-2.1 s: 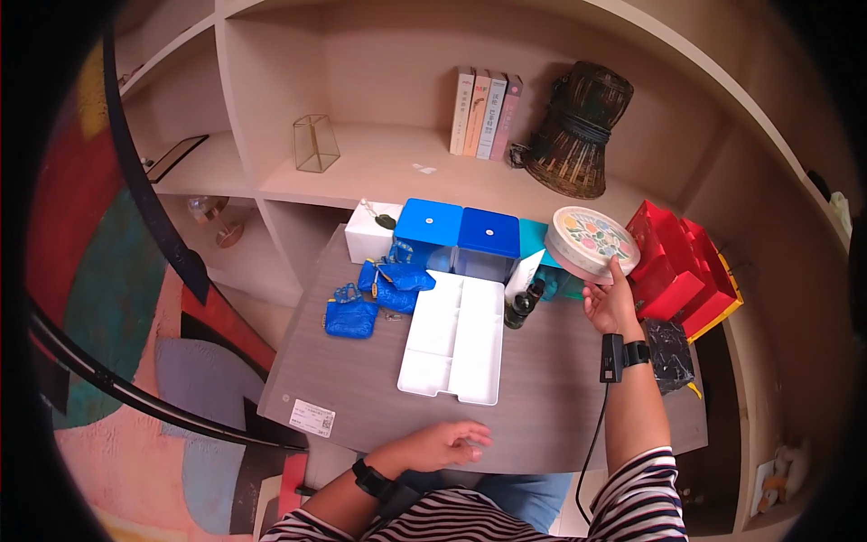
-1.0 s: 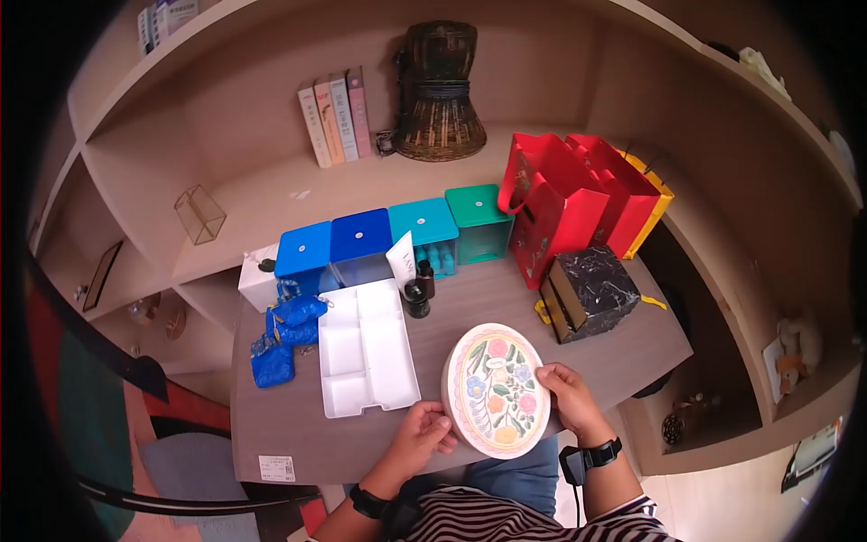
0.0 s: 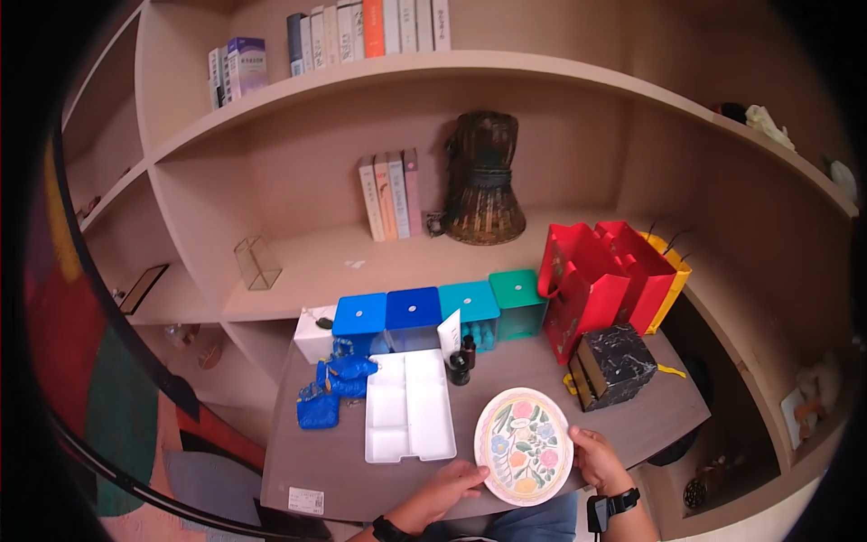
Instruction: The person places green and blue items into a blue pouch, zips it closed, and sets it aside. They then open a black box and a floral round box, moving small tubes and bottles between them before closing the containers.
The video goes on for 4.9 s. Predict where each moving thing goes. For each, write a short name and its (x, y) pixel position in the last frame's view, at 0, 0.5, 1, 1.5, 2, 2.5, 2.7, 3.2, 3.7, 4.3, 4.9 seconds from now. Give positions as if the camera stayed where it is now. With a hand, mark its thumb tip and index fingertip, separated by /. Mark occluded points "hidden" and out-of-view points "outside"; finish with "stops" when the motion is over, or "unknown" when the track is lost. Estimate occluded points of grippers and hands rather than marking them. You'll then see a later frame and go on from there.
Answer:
floral oval lid: (524, 446) (525, 438) (523, 391) (528, 388) (528, 385) (534, 391) (538, 398) (540, 407) (539, 411) (535, 412) (531, 415)
pink oval box base: hidden hidden (513, 423) (521, 421) (519, 419) (524, 429) (529, 433) hidden hidden hidden (519, 436)
left hand: (484, 466)/(485, 473) (486, 469)/(491, 469) (498, 462)/(493, 456) (495, 390)/(474, 376) (499, 386)/(477, 371) (502, 391)/(486, 387) (509, 394)/(496, 400) (506, 389)/(504, 401) (511, 393)/(504, 408) (506, 400)/(494, 415) (504, 415)/(486, 431)
right hand: (573, 425)/(557, 435) (570, 426)/(559, 438) (556, 424)/(556, 431) (566, 416)/(563, 415) (564, 407)/(564, 414) (567, 406)/(566, 415) (568, 407)/(568, 413) (580, 407)/(567, 412) (578, 411)/(564, 416) (570, 420)/(559, 423) (564, 422)/(561, 429)

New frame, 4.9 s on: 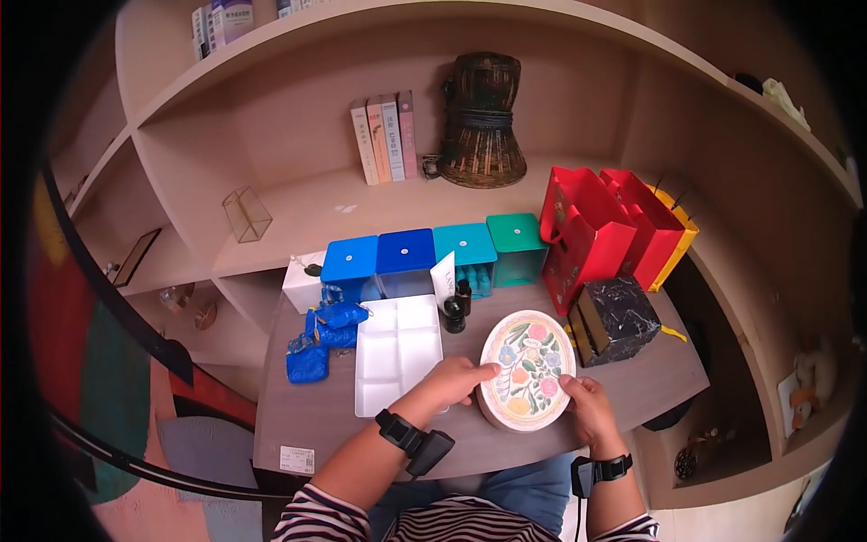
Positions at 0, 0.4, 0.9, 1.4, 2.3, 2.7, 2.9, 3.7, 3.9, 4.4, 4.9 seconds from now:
floral oval lid: (528, 369) (529, 364) (528, 355) (449, 389) (312, 401) stops
pink oval box base: (515, 390) (515, 384) (514, 375) (505, 373) stops
white tube with gold cap: (443, 279) (443, 279) (443, 279) (443, 279) (436, 286) (479, 252) (530, 328) (487, 384) stops
slim brown bottle: (463, 295) (463, 295) (463, 295) (463, 295) (463, 295) (463, 295) (463, 295) (463, 295) (463, 295) (465, 300) (523, 331)
left hand: (500, 367)/(480, 384) (497, 363)/(490, 378) (490, 360)/(485, 374) (415, 421)/(420, 387) (299, 435)/(311, 411) stops
right hand: (563, 378)/(559, 385) (565, 380)/(553, 377) (570, 362)/(558, 356) (483, 421)/(477, 400) (451, 273)/(452, 265) (537, 217)/(535, 228) (557, 280)/(556, 292) (505, 320)/(502, 310) (480, 306)/(471, 283) (471, 306)/(473, 282) (520, 320)/(527, 306)

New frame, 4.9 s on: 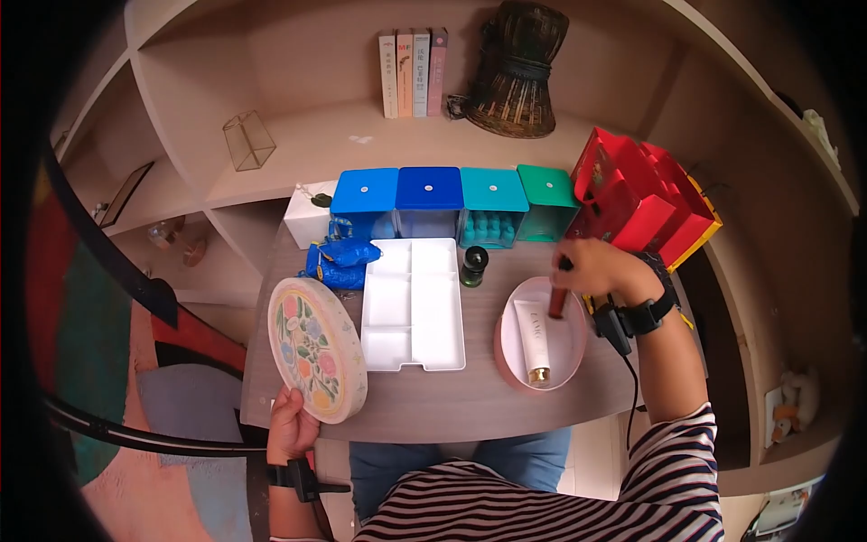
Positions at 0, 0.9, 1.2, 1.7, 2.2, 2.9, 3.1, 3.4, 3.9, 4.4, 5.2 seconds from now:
floral oval lid: (313, 350) (315, 349) (315, 351) (315, 349) (315, 349) (522, 335) (559, 328) (549, 327) (547, 328) (545, 330) (542, 333)
slim brown bottle: (559, 291) hidden hidden (567, 349) (567, 349) hidden hidden hidden hidden hidden hidden
green bottle with black cap: (473, 267) (473, 267) (476, 269) (532, 320) (518, 346) hidden hidden hidden hidden hidden hidden
left hand: (294, 389)/(307, 361) (296, 390)/(306, 362) (297, 391)/(306, 363) (297, 389)/(307, 361) (297, 388)/(306, 361) (481, 363)/(481, 342) (525, 341)/(509, 347) (518, 329)/(497, 335) (516, 323)/(494, 333) (511, 323)/(490, 344) (520, 312)/(497, 320)
right hand: (553, 279)/(559, 265) (487, 273)/(490, 242) (476, 272)/(478, 240) (523, 306)/(537, 297) (508, 340)/(513, 318) (571, 367)/(576, 333) (590, 342)/(598, 328) (580, 338)/(590, 332) (581, 338)/(588, 332) (579, 336)/(582, 330) (582, 324)/(582, 343)

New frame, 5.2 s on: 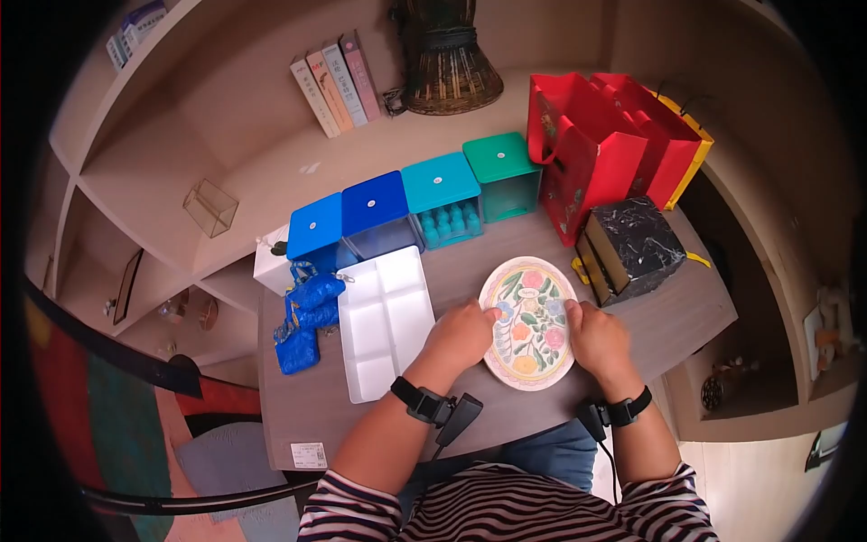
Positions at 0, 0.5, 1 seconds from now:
floral oval lid: (528, 322) (526, 330) (593, 347)
left hand: (497, 308)/(478, 319) (505, 351)/(476, 328) (502, 402)/(504, 383)
right hand: (571, 303)/(579, 321) (567, 328)/(567, 323) (650, 350)/(652, 303)

